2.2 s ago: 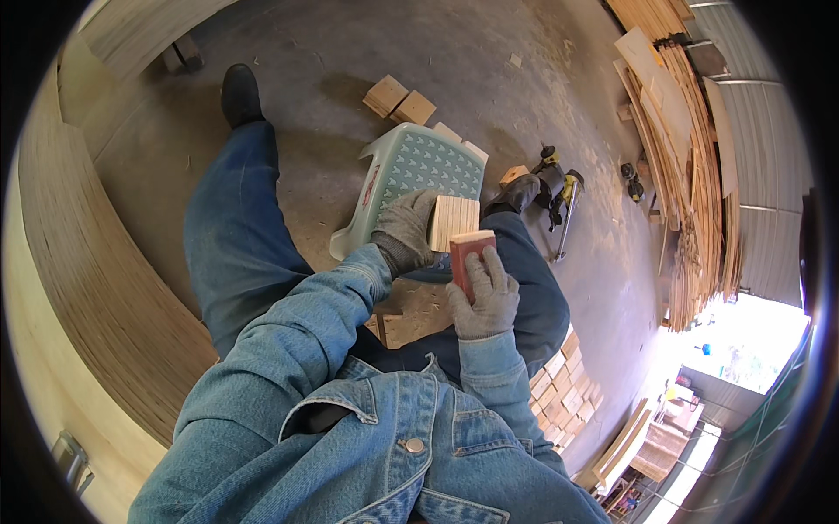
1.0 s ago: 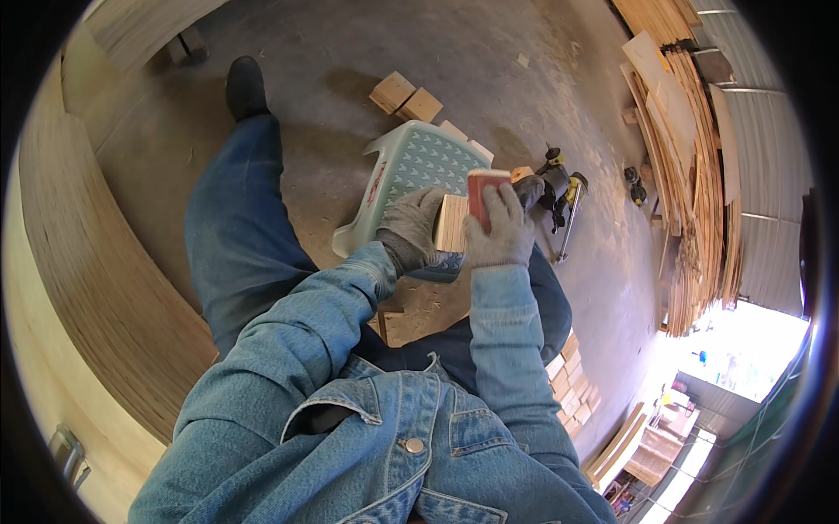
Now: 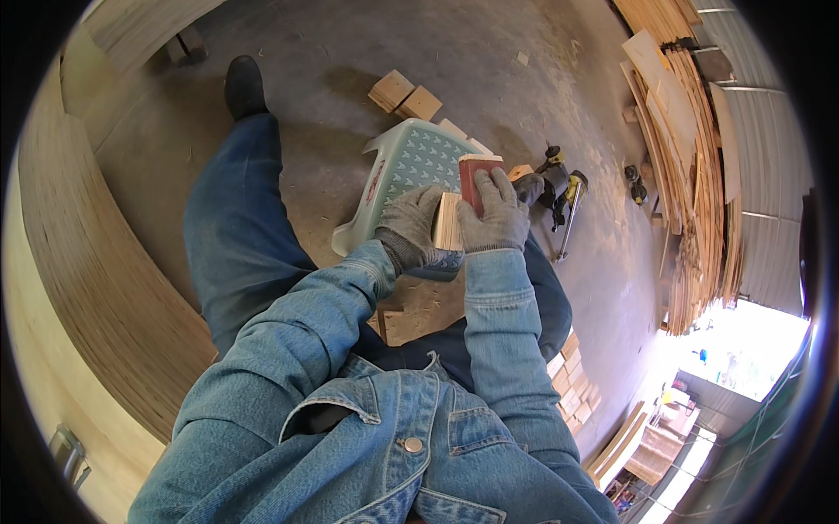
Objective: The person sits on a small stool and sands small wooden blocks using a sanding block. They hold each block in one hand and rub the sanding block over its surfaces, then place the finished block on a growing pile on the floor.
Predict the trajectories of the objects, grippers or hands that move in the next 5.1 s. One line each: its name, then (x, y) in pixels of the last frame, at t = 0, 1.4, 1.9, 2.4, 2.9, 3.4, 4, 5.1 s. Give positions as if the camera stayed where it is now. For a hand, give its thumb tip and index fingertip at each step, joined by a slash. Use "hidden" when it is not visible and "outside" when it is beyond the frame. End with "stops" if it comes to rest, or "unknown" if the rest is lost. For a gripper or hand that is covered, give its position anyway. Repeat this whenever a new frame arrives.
red sanding block: (481, 183) (466, 252) (477, 190) (476, 240) (477, 237) (478, 237) (479, 239) (486, 209)
left hand: (454, 249)/(443, 190) (450, 246)/(442, 190) (455, 250)/(445, 189) (448, 243)/(441, 189) (452, 242)/(445, 189) (449, 233)/(447, 195) (445, 251)/(430, 185) (441, 252)/(435, 191)
right hand: (463, 211)/(480, 179) (448, 285)/(466, 248) (459, 219)/(477, 183) (453, 269)/(474, 236) (455, 267)/(473, 234) (455, 267)/(475, 235) (456, 267)/(476, 234) (487, 205)/(490, 186)

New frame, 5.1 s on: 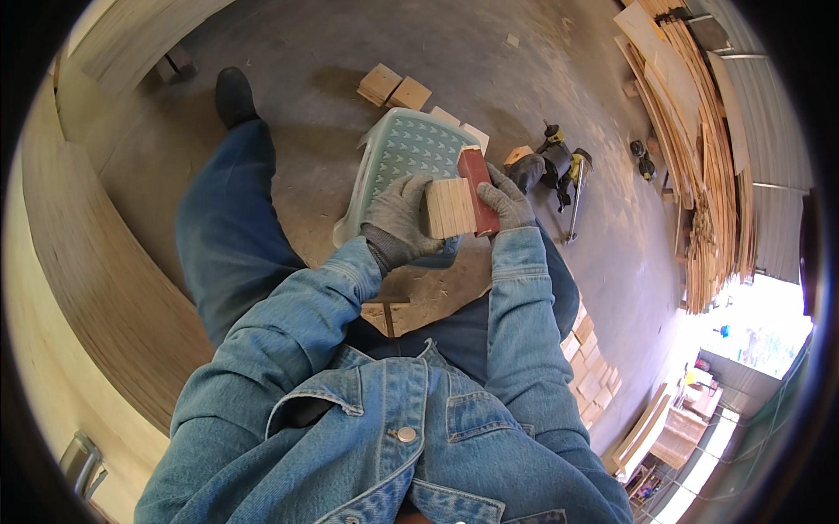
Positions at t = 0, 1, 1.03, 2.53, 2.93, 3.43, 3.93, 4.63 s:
small layered wooden block: (450, 207) (450, 208) (450, 207) (428, 222) (417, 215) (426, 220) (434, 218) (427, 213)
red sanding block: (478, 191) (479, 194) (481, 200) (479, 246) (465, 248) (461, 172) (454, 258) (449, 235)
left hand: (435, 238)/(423, 177) (440, 237)/(428, 177) (440, 237)/(429, 177) (407, 252)/(411, 193) (418, 255)/(411, 193) (436, 251)/(425, 195) (430, 242)/(422, 192) (429, 238)/(417, 190)
right hand: (478, 187)/(482, 168) (480, 189)/(481, 172) (481, 195)/(483, 178) (481, 242)/(487, 224) (447, 272)/(471, 240) (445, 202)/(459, 168) (438, 295)/(449, 261) (433, 267)/(445, 232)

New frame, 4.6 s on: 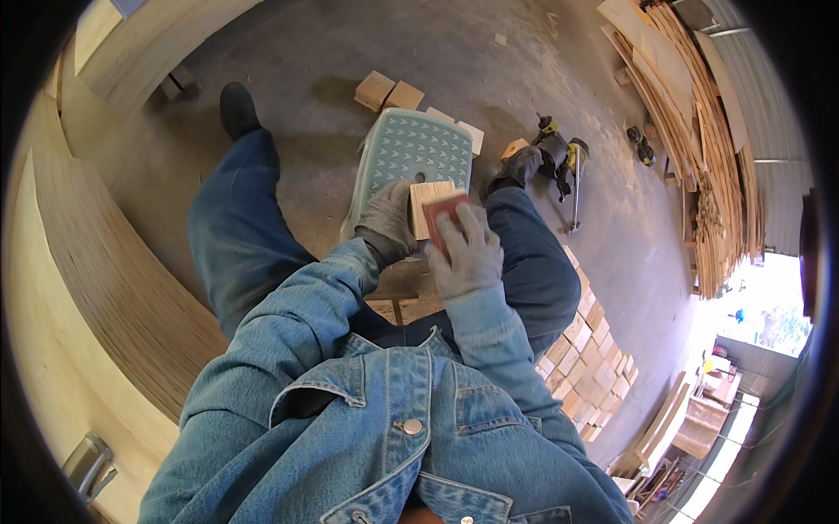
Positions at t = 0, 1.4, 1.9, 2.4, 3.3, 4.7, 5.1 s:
red sanding block: (448, 221) (438, 158) (455, 253) (460, 160) (468, 176) (467, 212) (468, 182)
right hand: (435, 254)/(444, 219) (426, 188)/(436, 157) (442, 290)/(448, 258) (445, 189)/(457, 156) (452, 201)/(464, 169) (455, 241)/(463, 208) (453, 208)/(463, 175)

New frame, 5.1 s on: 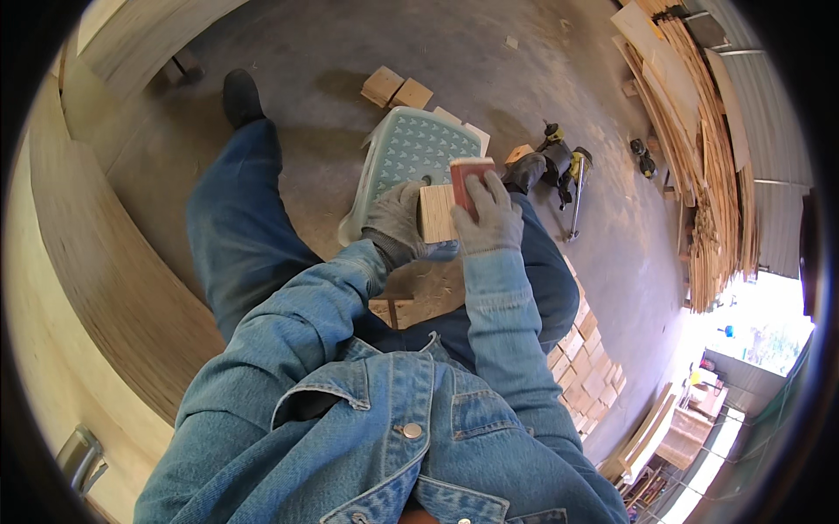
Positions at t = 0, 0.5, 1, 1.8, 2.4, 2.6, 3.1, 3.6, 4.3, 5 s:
red sanding block: (473, 187) (471, 210) (474, 222) (474, 195) (472, 177) (472, 176) (480, 236) (477, 188) (467, 166) (476, 218)
right hand: (457, 213)/(469, 180) (457, 238)/(468, 205) (457, 254)/(472, 219) (458, 226)/(472, 192) (461, 205)/(472, 172) (457, 205)/(470, 172) (463, 268)/(476, 235) (461, 216)/(475, 181) (455, 196)/(466, 162) (461, 249)/(472, 215)

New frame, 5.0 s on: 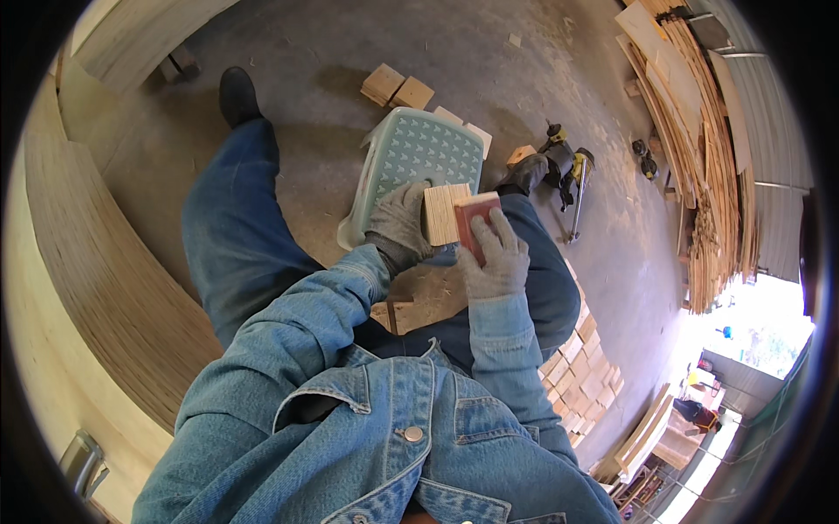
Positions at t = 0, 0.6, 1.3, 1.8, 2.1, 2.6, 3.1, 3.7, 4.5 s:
small layered wooden block: (443, 212) (447, 213) (433, 206) (437, 205) (432, 204) (430, 210) (426, 208) (441, 203) (429, 203)
red sanding block: (478, 224) (503, 234) (487, 227) (491, 227) (488, 224) (483, 226) (482, 226) (482, 226) (474, 234)
left hand: (444, 237)/(430, 185) (442, 240)/(427, 184) (421, 245)/(407, 174) (429, 231)/(425, 151) (430, 232)/(426, 159) (425, 239)/(421, 169) (419, 239)/(416, 170) (420, 255)/(451, 218) (434, 240)/(424, 176)
right hand: (463, 255)/(475, 221) (486, 246)/(513, 223) (477, 232)/(501, 215) (483, 233)/(503, 214) (480, 232)/(499, 214) (476, 232)/(497, 213) (474, 231)/(493, 214) (475, 232)/(492, 214) (455, 269)/(474, 238)

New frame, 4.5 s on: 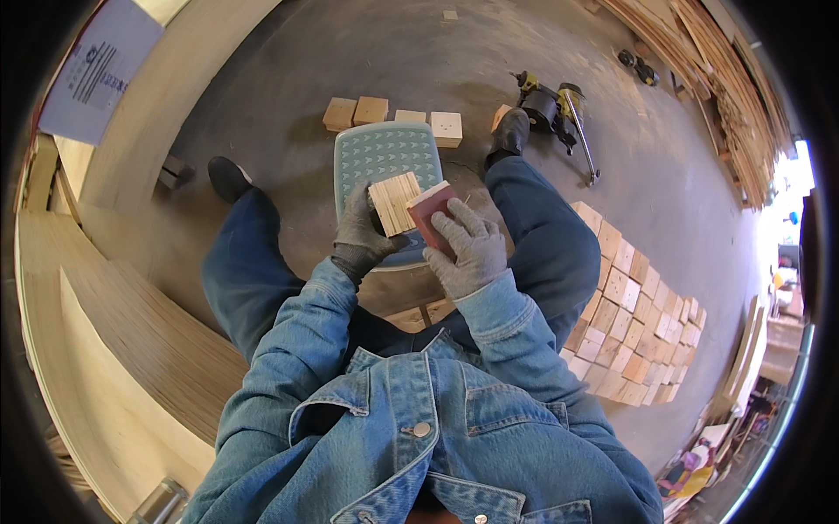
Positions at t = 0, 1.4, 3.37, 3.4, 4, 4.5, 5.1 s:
small layered wooden block: (395, 204) (408, 206) (419, 201) (419, 200) (410, 195) (413, 205) (418, 201)
red sanding block: (437, 216) (405, 155) (427, 245) (426, 243) (418, 214) (425, 171) (446, 238)
right hand: (433, 256)/(437, 220) (405, 186)/(405, 153) (427, 277)/(422, 246) (427, 278)/(421, 247) (419, 248)/(416, 213) (426, 200)/(423, 168) (444, 275)/(443, 241)

